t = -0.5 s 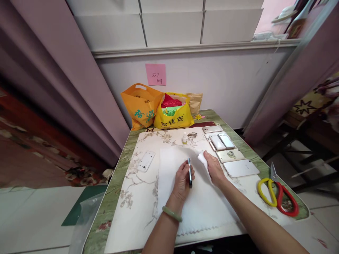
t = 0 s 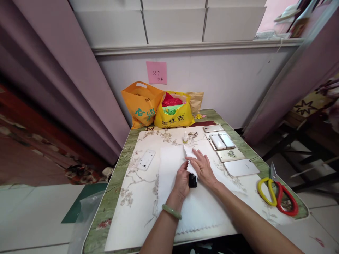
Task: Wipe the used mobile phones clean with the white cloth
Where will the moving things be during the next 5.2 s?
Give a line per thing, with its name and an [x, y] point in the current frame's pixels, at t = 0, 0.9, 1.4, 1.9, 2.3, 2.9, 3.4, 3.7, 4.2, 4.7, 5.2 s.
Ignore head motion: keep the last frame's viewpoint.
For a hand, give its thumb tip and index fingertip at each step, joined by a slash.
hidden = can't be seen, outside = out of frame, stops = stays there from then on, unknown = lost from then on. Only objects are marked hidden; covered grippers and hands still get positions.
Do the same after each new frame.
small black and silver keypad phone: [192, 178] hidden hidden [192, 172] [191, 171] [189, 171] [190, 175] [190, 178] [191, 173] [191, 172] [192, 176]
white cleaning cloth: [193, 162] [196, 170] [203, 168] [207, 168] [203, 171] [205, 167] [205, 169] [203, 169] [205, 167] [206, 164] [200, 163]
left hand: [193, 168]/[192, 160] [183, 162]/[191, 161] [176, 160]/[187, 158] [176, 160]/[191, 158] [175, 162]/[187, 162] [176, 161]/[189, 156] [175, 162]/[189, 159] [175, 162]/[187, 158] [177, 161]/[191, 158] stops
right hand: [192, 162]/[186, 158] [201, 163]/[195, 154] [179, 170]/[179, 157] [189, 158]/[190, 148] [186, 189]/[186, 169] [187, 169]/[188, 155] [185, 180]/[186, 163] [188, 192]/[189, 170] [190, 183]/[191, 164] [191, 172]/[190, 159] [204, 173]/[200, 168]

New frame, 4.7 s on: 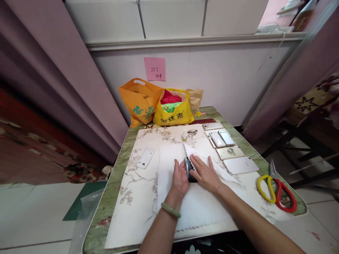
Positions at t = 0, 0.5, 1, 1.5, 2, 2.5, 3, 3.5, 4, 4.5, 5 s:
white cleaning cloth: [206, 162] [199, 161] [194, 169] [203, 167] [207, 168] [206, 167] [205, 168] [206, 161] [199, 159] [198, 158] [196, 162]
left hand: [178, 159]/[190, 156] [178, 159]/[190, 157] [178, 160]/[190, 157] [176, 159]/[187, 156] [176, 160]/[188, 157] [175, 159]/[188, 155] [176, 160]/[187, 155] [174, 159]/[189, 156] [177, 159]/[189, 156] [187, 163]/[188, 156] [182, 160]/[189, 158]
right hand: [191, 171]/[190, 157] [203, 171]/[199, 166] [197, 168]/[195, 168] [178, 159]/[181, 148] [183, 165]/[184, 153] [182, 155]/[183, 146] [179, 168]/[179, 155] [197, 158]/[199, 148] [198, 171]/[196, 166] [195, 168]/[195, 166] [199, 160]/[197, 163]

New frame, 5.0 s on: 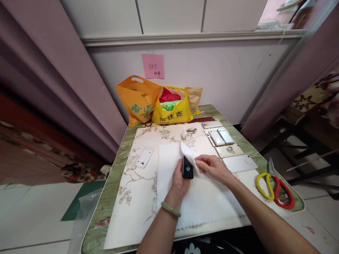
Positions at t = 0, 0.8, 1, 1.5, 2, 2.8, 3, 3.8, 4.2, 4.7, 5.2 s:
small black and silver keypad phone: [188, 168] [187, 173] [187, 168] [188, 168] [188, 169] [188, 168] [187, 167] hidden hidden [187, 177] hidden
white cleaning cloth: [196, 161] [205, 163] [207, 162] [203, 169] [209, 162] [203, 160] [204, 160] [189, 169] [195, 168] stops
left hand: [182, 159]/[188, 157] [174, 157]/[188, 151] [175, 157]/[190, 152] [174, 158]/[185, 151] stops
right hand: [199, 159]/[197, 161] [179, 152]/[183, 142] [186, 147]/[190, 139] [175, 160]/[178, 148] [189, 147]/[194, 139] [193, 147]/[197, 140] [204, 149]/[205, 146] [187, 153]/[185, 152] [172, 163]/[176, 152] [181, 157]/[185, 147] [178, 157]/[179, 148]

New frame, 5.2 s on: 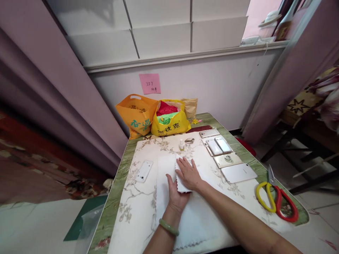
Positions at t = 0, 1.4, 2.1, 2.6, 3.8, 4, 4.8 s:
white cleaning cloth: [193, 178] [201, 181] [198, 170] [199, 169] [191, 176] [193, 174] [196, 179]
left hand: [171, 173]/[183, 166] [170, 173]/[182, 170] [170, 173]/[184, 168] [170, 172]/[183, 166] [170, 174]/[179, 170] [170, 172]/[180, 166] [170, 174]/[178, 173]
right hand: [177, 170]/[178, 160] [176, 182]/[176, 168] [198, 170]/[198, 164] [200, 171]/[199, 174] [174, 189]/[171, 173] [173, 179]/[171, 167] [174, 192]/[170, 176]

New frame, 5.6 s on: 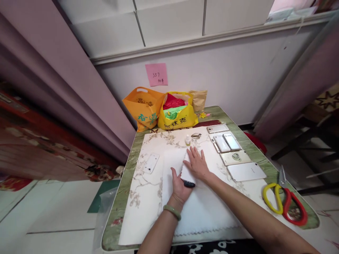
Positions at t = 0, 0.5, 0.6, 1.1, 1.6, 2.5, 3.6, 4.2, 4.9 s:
white cleaning cloth: [195, 171] [198, 177] [198, 176] [198, 175] [198, 177] [199, 182] [197, 179] [194, 172] [201, 179]
right hand: [185, 160]/[188, 150] [179, 177]/[178, 164] [179, 173]/[178, 161] [182, 167]/[184, 155] [179, 173]/[179, 161] [177, 177]/[177, 165] [182, 175]/[183, 163] [192, 159]/[194, 151] [177, 173]/[181, 161]

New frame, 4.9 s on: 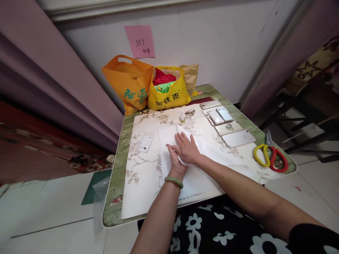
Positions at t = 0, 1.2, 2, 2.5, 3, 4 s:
small black and silver keypad phone: hidden [185, 148] [188, 151] [190, 151] [189, 139] [184, 129]
white cleaning cloth: [197, 150] [195, 141] [195, 144] [188, 135] [202, 135] [197, 142]
left hand: [169, 144]/[181, 136] [178, 141]/[183, 136] [184, 137]/[185, 137] [190, 142]/[188, 139] [190, 137]/[183, 135] [175, 126]/[179, 130]
right hand: [173, 147]/[176, 137] [195, 133]/[193, 130] [196, 140]/[195, 140] [190, 132]/[187, 128] [209, 123]/[197, 128] [192, 134]/[192, 139]

